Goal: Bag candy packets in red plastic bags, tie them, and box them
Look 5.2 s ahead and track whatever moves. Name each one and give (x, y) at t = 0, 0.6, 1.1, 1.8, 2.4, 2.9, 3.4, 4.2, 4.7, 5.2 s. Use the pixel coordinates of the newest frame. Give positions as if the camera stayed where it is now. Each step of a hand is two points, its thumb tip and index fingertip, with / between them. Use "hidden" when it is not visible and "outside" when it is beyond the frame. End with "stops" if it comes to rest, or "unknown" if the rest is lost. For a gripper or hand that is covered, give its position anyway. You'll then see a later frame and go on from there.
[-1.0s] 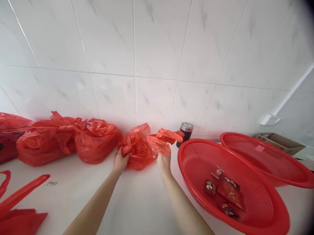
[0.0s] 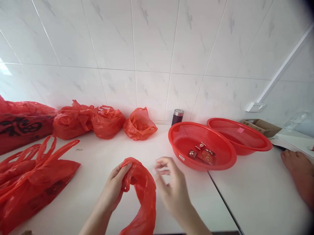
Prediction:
red plastic bag: (143, 193) (144, 181) (155, 184) (160, 188) (159, 179) (159, 183) (163, 192) (157, 181) hidden hidden
dark candy packet: (193, 154) (193, 154) (193, 154) (193, 154) (193, 154) (193, 154) (193, 154) (193, 154) (193, 154) (197, 159)
left hand: (131, 164)/(133, 173) (122, 169)/(119, 174) (144, 182)/(150, 178) (138, 171)/(138, 170) (159, 181)/(157, 182) (137, 183)/(140, 183) (147, 179)/(149, 175) (141, 174)/(138, 163) unknown
right hand: (158, 168)/(158, 162) (177, 172)/(169, 169) (176, 170)/(174, 168) (175, 193)/(160, 183) (168, 193)/(162, 171) (168, 192)/(169, 166) (167, 216)/(160, 175) (178, 167)/(164, 153) (197, 161)/(189, 154) (201, 164)/(199, 160)

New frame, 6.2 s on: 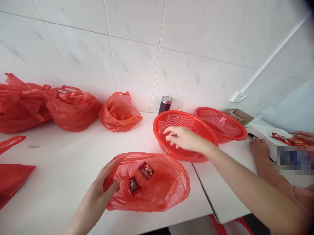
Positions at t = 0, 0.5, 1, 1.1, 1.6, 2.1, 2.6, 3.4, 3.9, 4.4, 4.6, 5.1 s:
red plastic bag: (147, 182) (146, 183) (145, 183) (145, 183) (143, 185) (144, 187) (146, 187) (133, 161) (104, 200) (96, 196) (94, 189) (114, 184)
large red and gold candy packet: hidden (189, 143) (178, 128) (173, 133) (146, 190) (146, 190) (146, 190) hidden hidden hidden hidden hidden
small red and white candy packet: (184, 136) (183, 136) (185, 118) (183, 121) (161, 178) (161, 178) (161, 178) hidden hidden hidden hidden hidden
dark brown candy packet: (193, 140) (193, 140) (193, 140) (193, 140) (193, 140) (181, 135) (154, 175) hidden hidden hidden hidden hidden
right hand: (169, 140)/(164, 137) (185, 147)/(182, 136) (179, 128)/(181, 121) (173, 133)/(175, 124) (161, 183)/(161, 172) (182, 140)/(180, 136) (164, 170)/(163, 169) (191, 121)/(176, 117) (133, 121)/(85, 115) (115, 143)/(121, 136) (117, 138)/(117, 137) (121, 143)/(118, 145)

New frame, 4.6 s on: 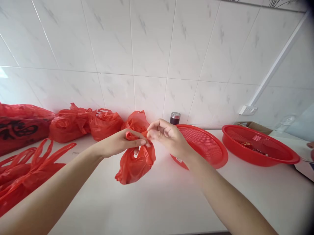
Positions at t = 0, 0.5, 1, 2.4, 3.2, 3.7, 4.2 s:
red plastic bag: (136, 162) (142, 169) (146, 162) (144, 172) (146, 173) (140, 176) (137, 179)
left hand: (146, 143)/(147, 149) (145, 141)/(152, 136) (121, 155)/(125, 160) (135, 160)/(134, 162) (141, 164)/(141, 165) (133, 167)/(134, 161) (115, 165)/(122, 169)
right hand: (150, 131)/(148, 133) (147, 140)/(144, 143) (173, 145)/(173, 152) (161, 162)/(161, 162) (158, 154)/(160, 155) (156, 167)/(159, 165) (160, 168)/(163, 171)

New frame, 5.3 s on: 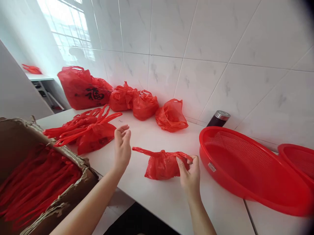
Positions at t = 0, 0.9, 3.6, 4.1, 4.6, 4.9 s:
red plastic bag: (163, 165) (141, 134) hidden hidden hidden hidden
tied red bag of candy: (96, 136) (96, 136) (96, 136) (96, 136) (43, 142) outside
right hand: (179, 157)/(186, 164) (181, 159)/(187, 154) unknown

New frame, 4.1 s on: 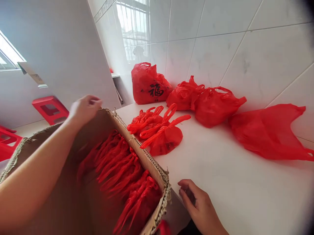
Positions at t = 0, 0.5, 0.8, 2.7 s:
tied red bag of candy: (166, 139) (126, 134) (98, 130) hidden
right hand: (182, 190)/(178, 187) (184, 193)/(180, 193) (184, 196)/(179, 195) (182, 192)/(178, 192)

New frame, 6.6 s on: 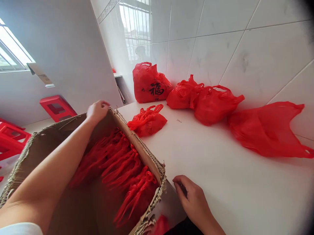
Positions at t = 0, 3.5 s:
tied red bag of candy: (149, 123) (122, 99)
left hand: (117, 105)/(118, 103) (117, 94)/(121, 98)

